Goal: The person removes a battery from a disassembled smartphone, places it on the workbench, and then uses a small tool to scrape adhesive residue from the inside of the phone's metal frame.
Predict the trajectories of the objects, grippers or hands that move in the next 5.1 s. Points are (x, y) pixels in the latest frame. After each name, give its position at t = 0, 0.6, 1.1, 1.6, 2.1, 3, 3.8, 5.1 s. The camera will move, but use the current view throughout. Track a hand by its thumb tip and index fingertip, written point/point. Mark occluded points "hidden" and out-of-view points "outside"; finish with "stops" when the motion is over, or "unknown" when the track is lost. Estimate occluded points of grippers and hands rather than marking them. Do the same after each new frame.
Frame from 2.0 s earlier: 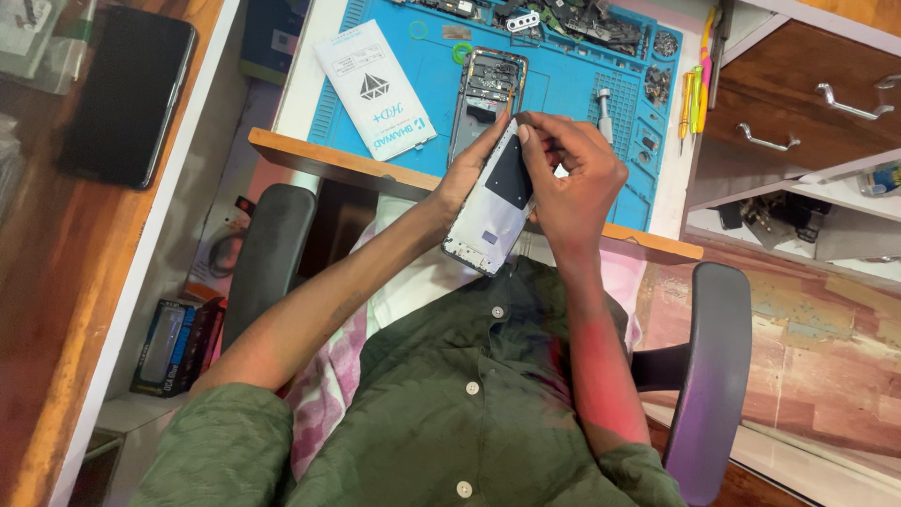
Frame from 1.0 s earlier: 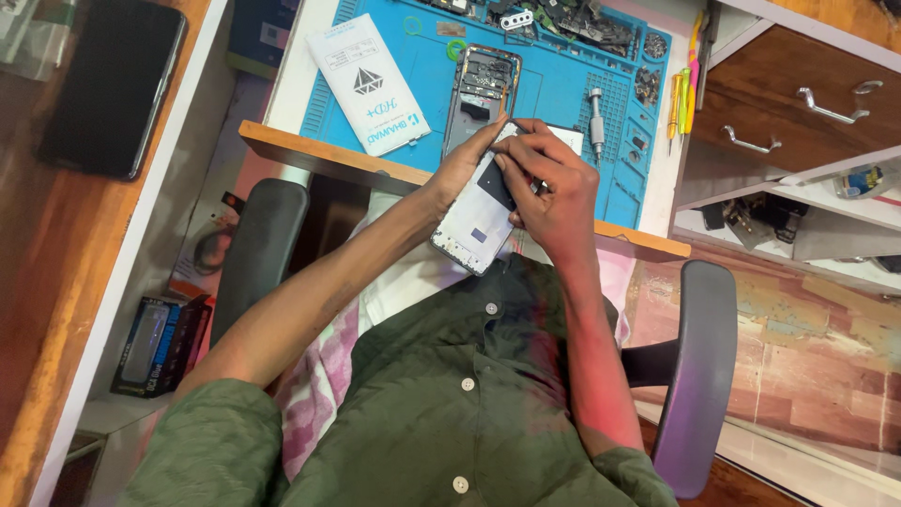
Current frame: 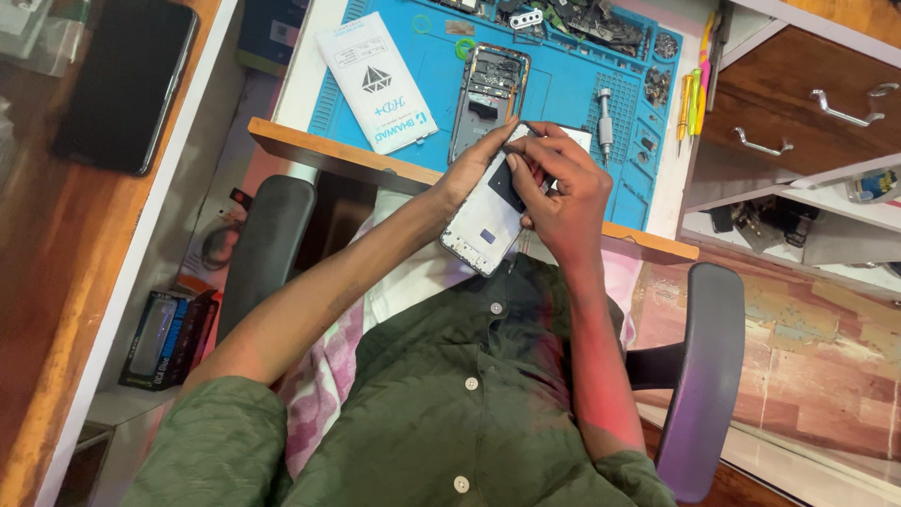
silver phone frame with black patch: (497, 199) (496, 198) (496, 198) (496, 199) (501, 199) (497, 201) (490, 194) (477, 194)
left hand: (513, 115)/(534, 155) (510, 117)/(531, 154) (508, 117)/(542, 157) (509, 118)/(547, 149) (512, 118)/(550, 145) (508, 119)/(544, 157) (502, 104)/(526, 140) (483, 101)/(519, 145)
right hand: (515, 160)/(518, 142) (516, 159)/(519, 142) (510, 166)/(512, 150) (515, 160)/(519, 141) (516, 164)/(519, 146) (508, 174)/(510, 155) (489, 177)/(496, 162) (486, 176)/(491, 156)

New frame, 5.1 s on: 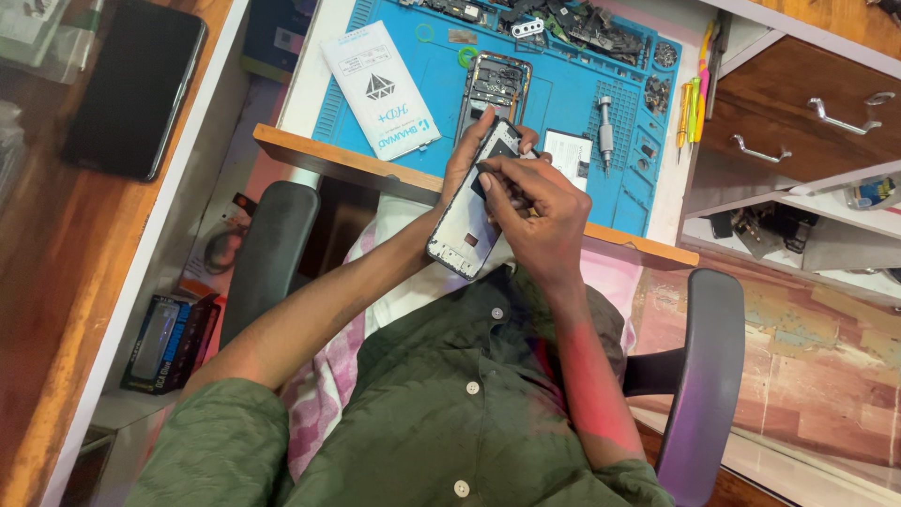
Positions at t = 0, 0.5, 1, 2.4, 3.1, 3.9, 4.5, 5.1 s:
silver phone frame with black patch: (477, 199) (477, 201) (476, 200) (459, 168) (454, 155) stops
left hand: (483, 107)/(519, 151) (490, 115)/(517, 154) (482, 110)/(510, 145) (434, 90)/(466, 89) (408, 69)/(457, 84) (421, 84)/(458, 78) (413, 81)/(453, 77) (421, 95)/(460, 81)
right hand: (487, 180)/(491, 161) (485, 180)/(492, 160) (459, 205)/(463, 185) (467, 210)/(469, 223) (714, 157)/(717, 154) (452, 225)/(466, 215) (467, 221)/(471, 217) (456, 229)/(463, 225)

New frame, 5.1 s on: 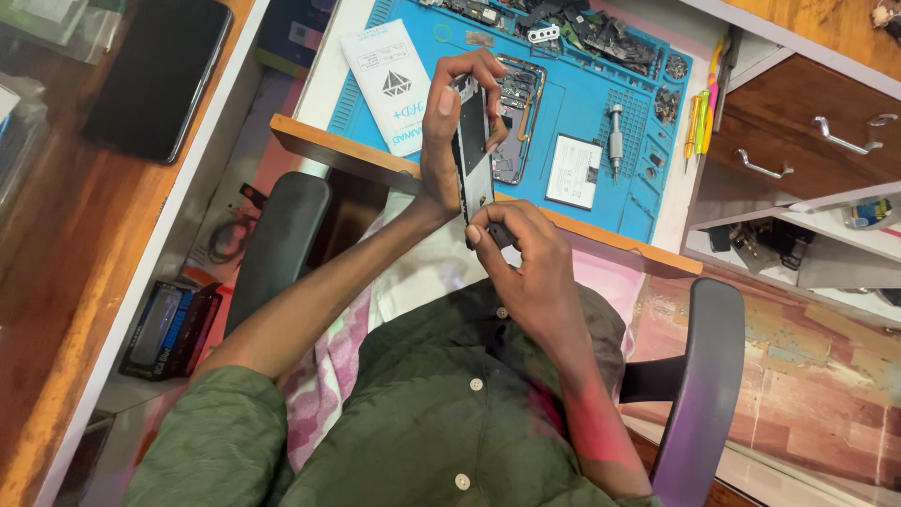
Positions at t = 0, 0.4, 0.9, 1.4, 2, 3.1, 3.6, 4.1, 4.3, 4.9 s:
silver phone frame with black patch: (473, 158) (474, 161) (509, 195) (512, 196) (522, 201) (601, 188) (611, 189) (597, 185) stops
left hand: (448, 96)/(486, 84) (431, 97)/(482, 83) (491, 81)/(550, 115) (501, 95)/(531, 116) (508, 99)/(550, 119) (562, 181)/(560, 163) (550, 186)/(557, 169) (558, 169)/(557, 159) (557, 182)/(556, 165) (541, 191)/(553, 169)
right hand: (473, 231)/(481, 226) (495, 221)/(501, 218) (772, 204)/(779, 196) (771, 204)/(774, 193) (552, 208)/(547, 239) (589, 205)/(592, 199) (608, 205)/(594, 195) (595, 199)/(587, 187) (593, 202)/(585, 190) (592, 203)/(582, 194)

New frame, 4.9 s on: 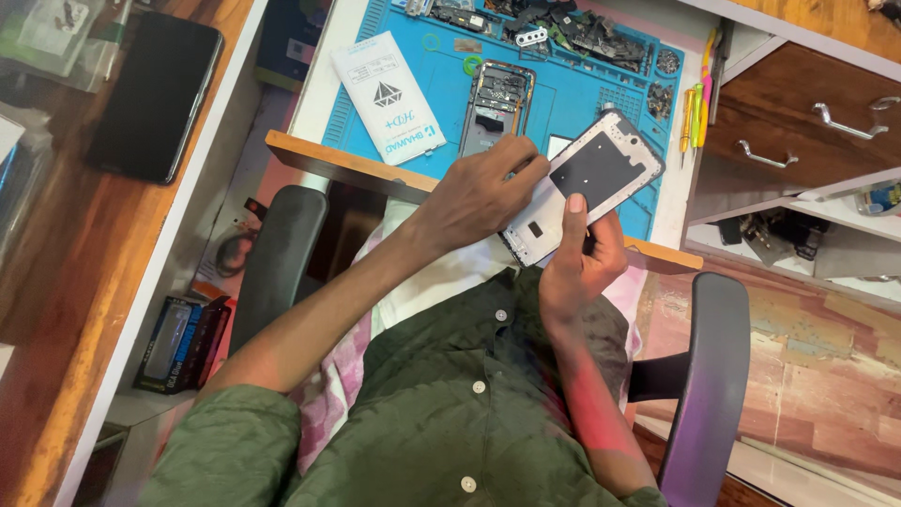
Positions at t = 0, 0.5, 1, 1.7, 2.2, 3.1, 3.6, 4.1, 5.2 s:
silver phone frame with black patch: (579, 187) (601, 185) (569, 193) (551, 199) (550, 199) (577, 192) (595, 195) (597, 195) (614, 205)
left hand: (528, 191)/(538, 169) (539, 188)/(541, 169) (541, 167)/(539, 156) (542, 158)/(537, 149) (530, 148)/(524, 154) (545, 176)/(544, 167) (545, 189)/(553, 176) (545, 202)/(544, 184) (557, 201)/(559, 185)
right hand: (578, 200)/(568, 192) (612, 194)/(589, 206) (575, 207)/(560, 200) (553, 210)/(545, 216) (563, 210)/(545, 211) (583, 206)/(569, 201) (597, 211)/(580, 198) (595, 208)/(581, 198) (613, 217)/(604, 204)

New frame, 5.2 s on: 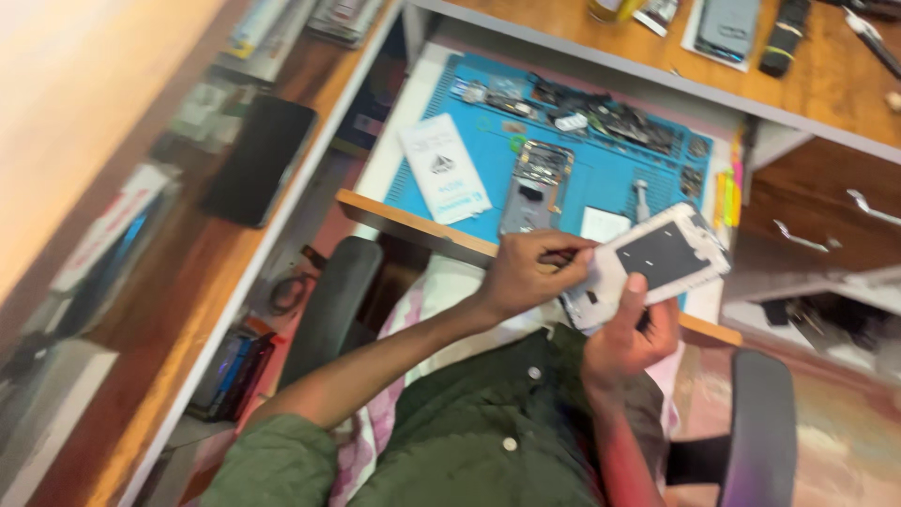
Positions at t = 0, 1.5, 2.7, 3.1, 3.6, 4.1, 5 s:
silver phone frame with black patch: (642, 266) (665, 262) (637, 271) (646, 269) (646, 272) (649, 270) (678, 238)
left hand: (589, 259)/(591, 245) (585, 258)/(580, 249) (593, 261)/(594, 254) (593, 266)/(595, 257) (590, 278)/(591, 265) (590, 284)/(587, 265) (599, 244)/(587, 240)
right hand: (641, 276)/(632, 265) (669, 273)/(647, 279) (637, 283)/(625, 273) (642, 285)/(629, 280) (645, 285)/(631, 278) (646, 279)/(642, 269) (676, 256)/(661, 230)

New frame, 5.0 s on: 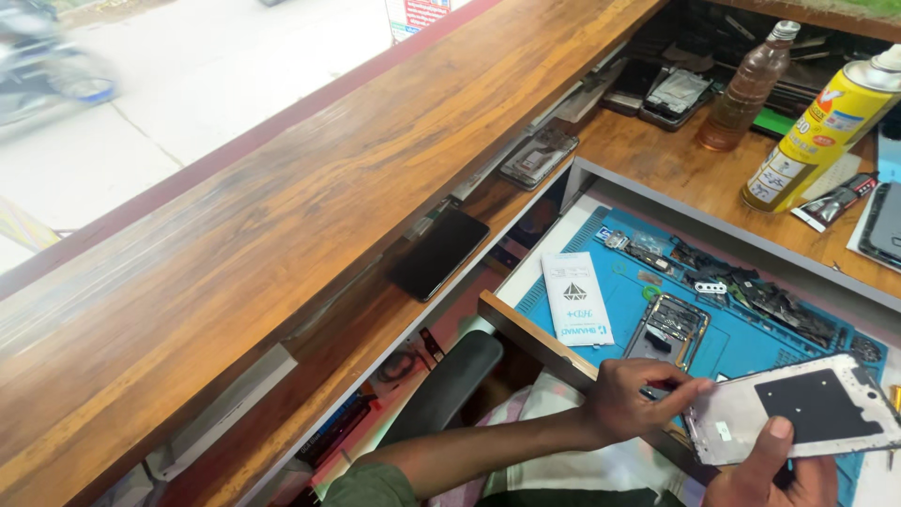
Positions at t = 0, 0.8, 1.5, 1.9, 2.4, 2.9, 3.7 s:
silver phone frame with black patch: (788, 410) (777, 418) (789, 417) (773, 421) (782, 422) (773, 427) (769, 423)
left hand: (701, 394)/(689, 387) (699, 400)/(697, 408) (699, 422)/(693, 411) (694, 424)/(682, 416) (685, 406)/(688, 396) (691, 410)/(691, 392) (680, 408)/(678, 392)
right hand: (785, 426)/(770, 398) (780, 432)/(770, 419) (779, 425)/(755, 411) (765, 436)/(750, 422) (774, 439)/(754, 421) (770, 440)/(755, 432) (764, 435)/(760, 421)

